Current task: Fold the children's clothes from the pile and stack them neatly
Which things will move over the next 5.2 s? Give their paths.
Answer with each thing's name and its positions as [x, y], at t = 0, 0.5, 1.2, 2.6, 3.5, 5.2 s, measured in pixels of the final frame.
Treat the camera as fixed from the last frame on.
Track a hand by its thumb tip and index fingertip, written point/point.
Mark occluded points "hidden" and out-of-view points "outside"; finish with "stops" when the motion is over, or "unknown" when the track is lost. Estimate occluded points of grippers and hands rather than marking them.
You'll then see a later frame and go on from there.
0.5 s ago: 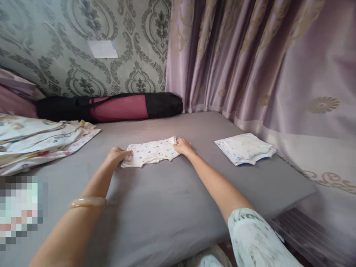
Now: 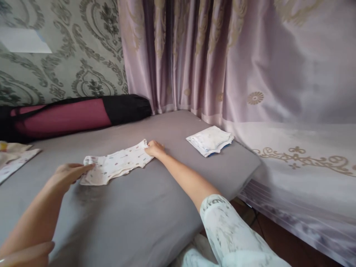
small white baby garment with tiny prints: [117, 164] [157, 148] [204, 136] [208, 137] [210, 137] [192, 140]
right hand: [146, 150]/[147, 149] [179, 135]/[177, 134] [220, 123]/[219, 122] [218, 133]/[220, 126] [201, 133]/[202, 130] [151, 145]/[149, 138]

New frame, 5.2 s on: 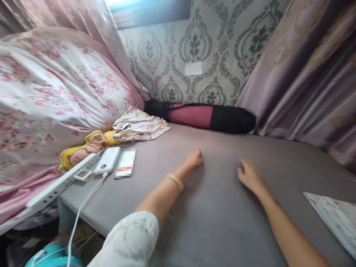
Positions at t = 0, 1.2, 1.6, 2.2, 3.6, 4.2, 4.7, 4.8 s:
white long-sleeved lion-print shirt: [131, 119] hidden [134, 118] [152, 114] [222, 156] [226, 164] [223, 165] [222, 165]
right hand: [240, 168]/[239, 159] [208, 163]/[211, 157] [208, 163]/[211, 157] [208, 163]/[211, 158] [248, 146]/[245, 146] [244, 152]/[243, 154] [237, 156]/[233, 151] [229, 158]/[226, 153]

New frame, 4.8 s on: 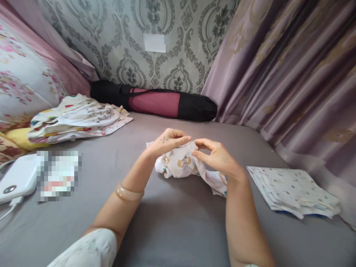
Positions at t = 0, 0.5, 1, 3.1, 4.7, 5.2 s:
white long-sleeved lion-print shirt: [185, 161] [188, 158] [191, 157] [194, 110] [184, 195] [175, 182]
left hand: [193, 138]/[186, 147] [174, 129]/[177, 144] [179, 148]/[176, 146] [163, 79]/[160, 81] [150, 115]/[148, 118] [160, 144]/[159, 145]
right hand: [193, 151]/[191, 145] [201, 149]/[201, 149] [209, 147]/[209, 145] [227, 90]/[224, 95] [220, 127]/[219, 132] [193, 149]/[193, 149]

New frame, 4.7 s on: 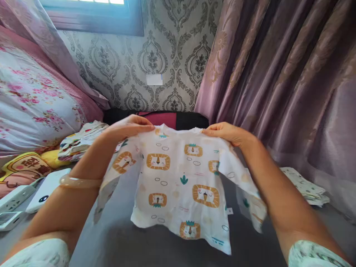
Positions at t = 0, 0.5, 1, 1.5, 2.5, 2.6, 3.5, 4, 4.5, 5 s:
white long-sleeved lion-print shirt: [182, 182] [178, 189] [178, 191] [175, 178] [178, 171] [178, 171] [173, 168] stops
left hand: [156, 129]/[153, 132] [162, 155]/[162, 157] [168, 154]/[167, 156] [168, 148]/[165, 148] [184, 150]/[186, 148] [188, 152]/[191, 151] [195, 154]/[195, 153] [196, 155]/[196, 153] [199, 157]/[198, 152] [201, 160]/[199, 153]
right hand: [202, 132]/[205, 137] [191, 158]/[191, 158] [186, 156]/[186, 157] [184, 149]/[186, 150] [205, 149]/[203, 148] [212, 154]/[210, 155] [222, 170]/[224, 170] [235, 151]/[234, 150] [234, 152]/[233, 149] [225, 156]/[227, 154]

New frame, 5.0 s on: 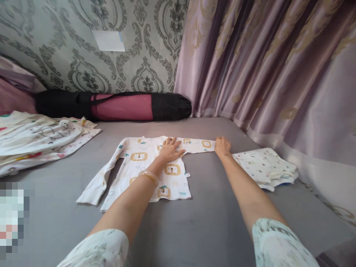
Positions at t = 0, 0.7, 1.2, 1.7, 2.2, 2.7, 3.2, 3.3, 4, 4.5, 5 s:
left hand: [184, 151]/[181, 143] [184, 152]/[180, 141] [186, 154]/[180, 141] [174, 159]/[171, 150] [137, 179]/[140, 168] [90, 184]/[86, 185] [96, 189]/[88, 192] [90, 185]/[81, 189] [54, 150]/[56, 148] [63, 152]/[63, 152] [126, 149]/[132, 145]
right hand: [209, 143]/[212, 140] [184, 145]/[186, 140] [202, 142]/[204, 139] [176, 145]/[177, 138] [161, 146]/[164, 139] [146, 146]/[144, 140] [130, 144]/[134, 139] [129, 145]/[133, 139] [124, 147]/[132, 140] [125, 148]/[131, 140] [128, 147]/[131, 140]

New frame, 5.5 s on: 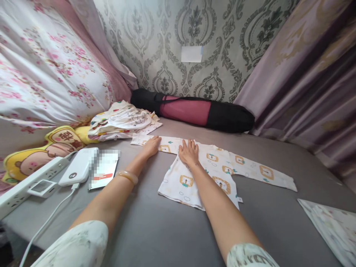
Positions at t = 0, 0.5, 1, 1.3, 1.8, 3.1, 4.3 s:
left hand: [155, 146]/[161, 139] [146, 143]/[152, 137] [168, 150]/[164, 153] [175, 151]/[169, 155] [176, 151]/[173, 152] [172, 180]/[166, 179] unknown
right hand: [180, 146]/[183, 140] [180, 147]/[183, 141] [218, 149]/[214, 149] [233, 172]/[230, 170] [235, 174]/[232, 174] [235, 204]/[235, 199] [208, 177]/[210, 167]

